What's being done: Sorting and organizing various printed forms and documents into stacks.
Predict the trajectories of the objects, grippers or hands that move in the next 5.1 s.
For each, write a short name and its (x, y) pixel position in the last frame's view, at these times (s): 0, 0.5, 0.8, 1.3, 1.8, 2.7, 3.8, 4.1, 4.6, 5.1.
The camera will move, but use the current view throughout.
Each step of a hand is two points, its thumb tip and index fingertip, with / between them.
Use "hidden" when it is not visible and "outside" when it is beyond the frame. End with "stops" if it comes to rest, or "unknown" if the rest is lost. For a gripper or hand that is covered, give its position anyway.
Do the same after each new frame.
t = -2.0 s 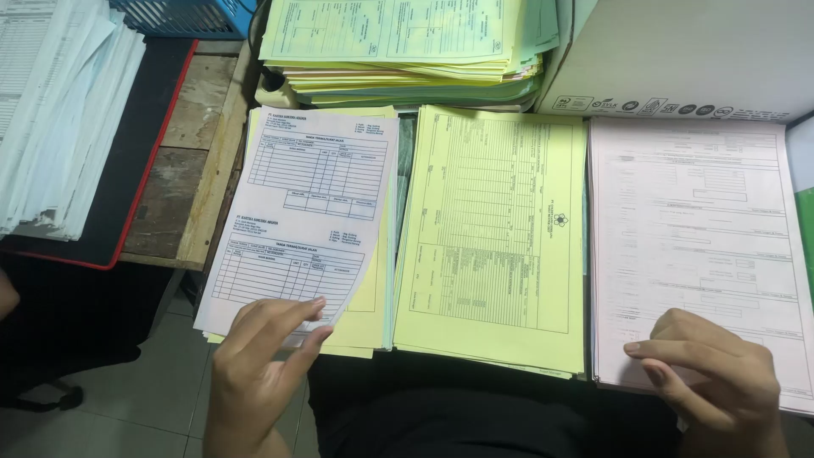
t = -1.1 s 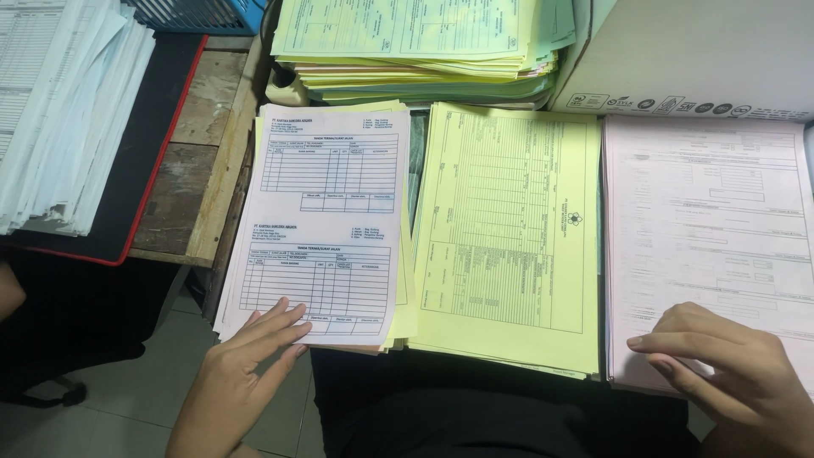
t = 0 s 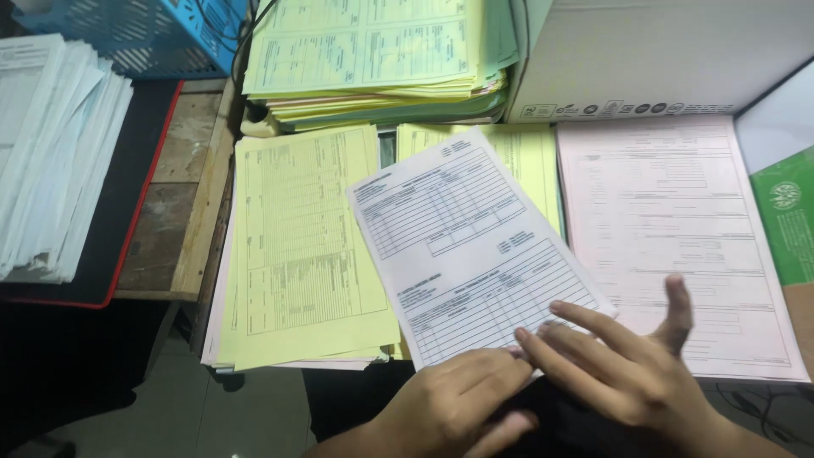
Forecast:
pink receipt form with two blue tables: (471, 254) (666, 241) (672, 235) stops
yellow form with emblem: (309, 242) (319, 235) (319, 236) (316, 241) (342, 235) (535, 234) (560, 242) (559, 242) (554, 241) (524, 254)
pink Berita Acara form: hidden hidden hidden hidden (259, 213) (351, 238) (351, 238) (351, 238) (351, 238) (340, 247)
left hand: (532, 413)/(530, 365) (377, 361)/(363, 296) (363, 351)/(361, 309) (357, 359)/(366, 344) (410, 338)/(400, 314) (567, 382)/(592, 358) (575, 362)/(602, 332) (566, 354)/(600, 323) (533, 377)/(541, 325) (413, 368)/(425, 311)
right hand: (544, 356)/(521, 336) (781, 347)/(741, 331) (766, 358)/(727, 315) (673, 368)/(674, 310) (669, 312)/(666, 273) (659, 310)/(661, 274) (662, 307)/(665, 275) (740, 335)/(735, 348) (642, 326)/(635, 321) (621, 327)/(607, 329)

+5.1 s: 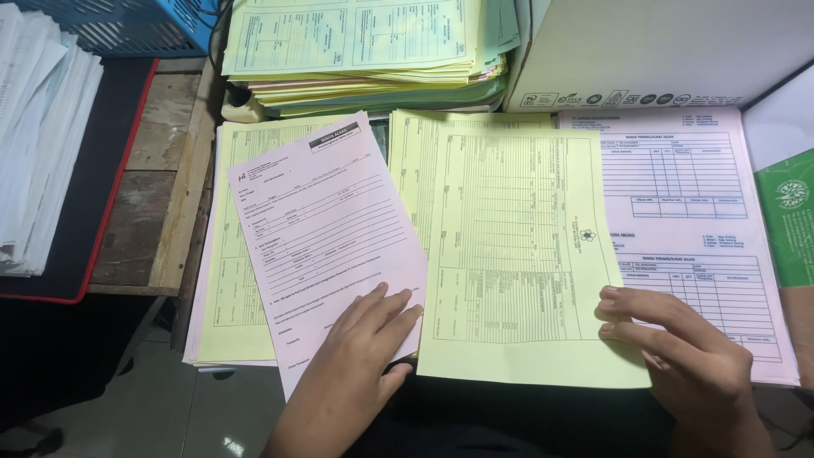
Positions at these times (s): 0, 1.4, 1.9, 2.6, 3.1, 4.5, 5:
yellow form with emblem: (521, 252) (474, 233) (474, 233) (474, 233) (474, 233) hidden hidden
pink Berita Acara form: (328, 248) (454, 243) (663, 225) (673, 233) stops
yellow form with emblem: (225, 274) (225, 274) (225, 274) (296, 241) (305, 242) (469, 235) (473, 243)
left hand: (405, 368)/(418, 310) (527, 379)/(546, 371) (371, 332)/(372, 299) (309, 376)/(303, 313) (347, 343)/(350, 327) (401, 356)/(379, 292) (392, 345)/(376, 287)
right hand: (619, 328)/(606, 330) (548, 352)/(544, 344) (744, 350)/(737, 338) (654, 391)/(666, 303) (467, 356)/(449, 320) (552, 350)/(544, 345) (559, 396)/(551, 335)

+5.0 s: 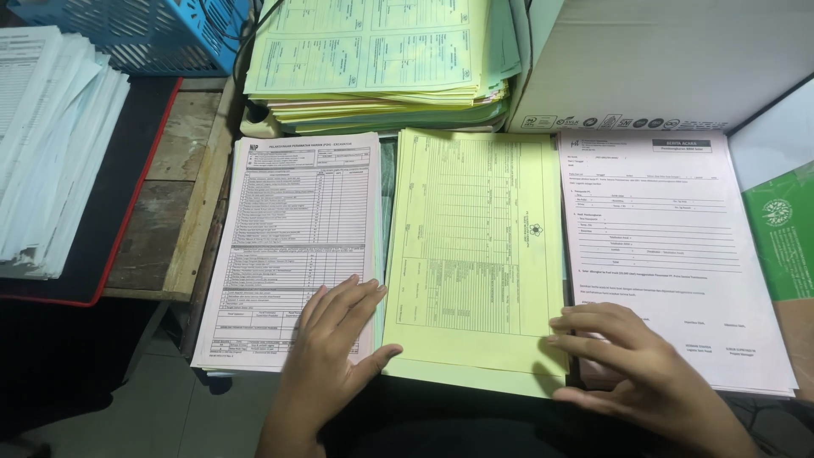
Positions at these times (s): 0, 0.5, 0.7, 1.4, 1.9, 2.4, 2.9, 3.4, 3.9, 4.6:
pink checklist form: (296, 248) (296, 248) (296, 248) (296, 246) (295, 249) (436, 252) (606, 245) (632, 258) (658, 253) (659, 250)
left hand: (398, 348)/(383, 292) (411, 397)/(396, 311) (408, 384)/(393, 318) (293, 381)/(307, 347) (291, 371)/(302, 339) (502, 395)/(509, 378) (513, 358)/(520, 349) (466, 323)/(455, 282) (464, 328)/(447, 287) (364, 359)/(350, 311)
right hand: (559, 401)/(550, 339) (539, 388)/(521, 331) (539, 391)/(523, 327) (638, 373)/(640, 293) (631, 379)/(624, 297) (551, 383)/(574, 375) (694, 384)/(702, 379) (714, 395)/(724, 368) (672, 354)/(675, 317) (528, 365)/(519, 330)

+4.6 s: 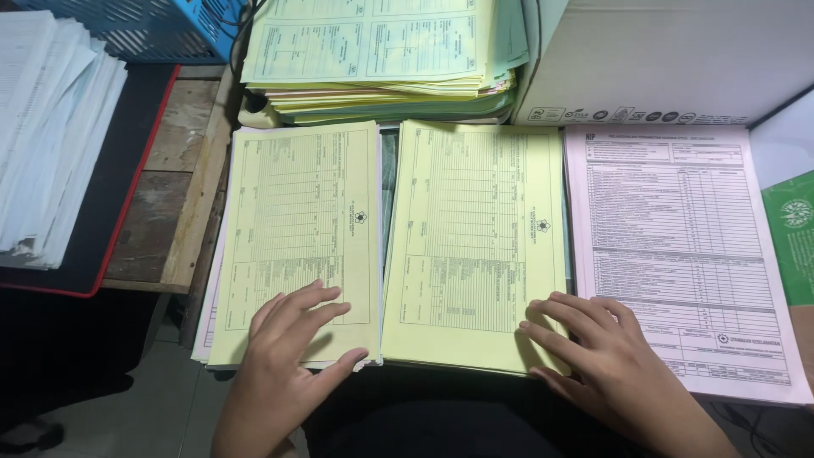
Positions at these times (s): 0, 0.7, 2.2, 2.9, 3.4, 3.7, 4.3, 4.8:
yellow form with emblem: (300, 242) (304, 232) (482, 238) (476, 243) stops
left hand: (364, 358)/(349, 309) (309, 341)/(308, 320) (411, 339)/(414, 320) (386, 348)/(401, 311) (401, 377)/(413, 304) (410, 374)/(408, 319) (323, 375)/(330, 333) (327, 367)/(321, 335)
right hand: (532, 366)/(523, 331) (532, 375)/(523, 332) (573, 367)/(544, 341) (536, 369)/(523, 344) (518, 377)/(499, 338) (511, 379)/(501, 339) (517, 384)/(509, 339) (519, 395)/(508, 355)

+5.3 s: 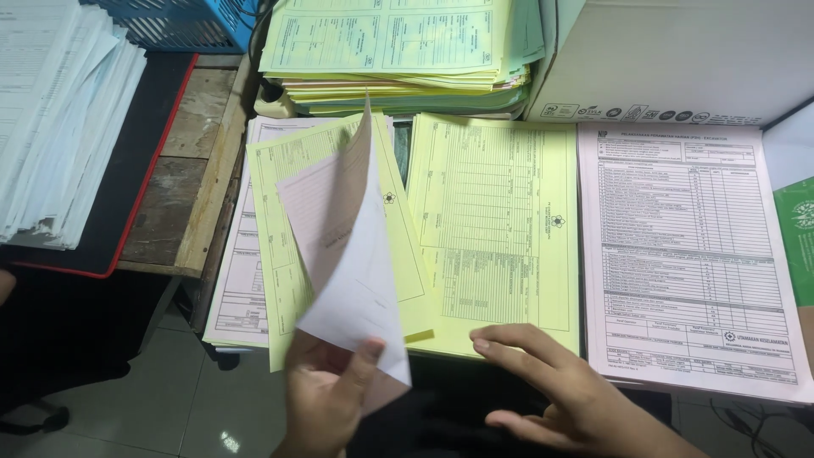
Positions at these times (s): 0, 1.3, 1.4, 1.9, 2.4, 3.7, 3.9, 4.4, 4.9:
pink Captain Order sheet: (350, 254) (619, 290) (595, 278) (649, 268) (664, 256) (689, 250) stops
yellow form with emblem: (286, 254) (344, 239) (344, 239) (344, 239) (342, 227) (310, 235) (319, 240) (338, 240) (460, 272)
left hand: (378, 345)/(354, 302) (492, 376)/(525, 337) (503, 378)/(533, 332) (517, 378)/(508, 308) (495, 369)/(486, 310) (333, 365)/(338, 302) (332, 359)/(343, 310) (354, 368)/(369, 337) (456, 411)/(468, 394)
right hand: (490, 417)/(476, 346) (684, 422)/(722, 366) (610, 433)/(626, 377) (735, 367)/(703, 346) (757, 363)/(733, 315) (552, 357)/(539, 324) (547, 362)/(529, 331) (508, 381)/(487, 348) (518, 398)/(507, 387)

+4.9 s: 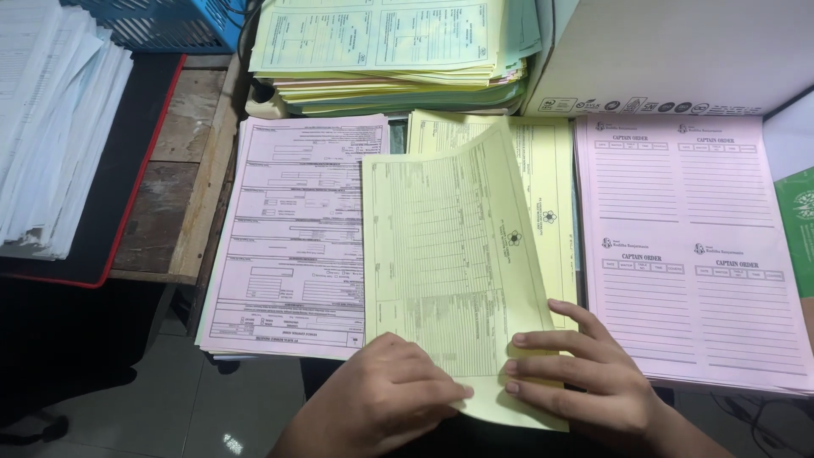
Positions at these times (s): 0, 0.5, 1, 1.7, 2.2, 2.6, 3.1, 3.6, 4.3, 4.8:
yellow form with emblem: (458, 270) (500, 245) (489, 234) stops
pink form with dense boxed sections: (299, 234) (299, 234) (299, 234) (299, 234) (299, 234) (304, 241) (313, 230) (457, 227) (482, 276) (538, 302)
left hand: (457, 411)/(469, 393) (440, 361)/(455, 347) (443, 350)/(457, 337) (453, 354)/(469, 338) (392, 356)/(386, 310) (344, 363)/(356, 332) (355, 343)/(337, 310) (493, 415)/(500, 403) (448, 421)/(452, 416) (340, 398)/(331, 369)
right hand: (520, 395)/(508, 385) (563, 354)/(536, 341) (571, 342)/(539, 324) (578, 340)/(542, 318) (534, 391)/(525, 327) (547, 382)/(530, 322) (553, 374)/(529, 327) (546, 334)/(579, 301) (560, 325)/(541, 313) (719, 354)/(699, 313)

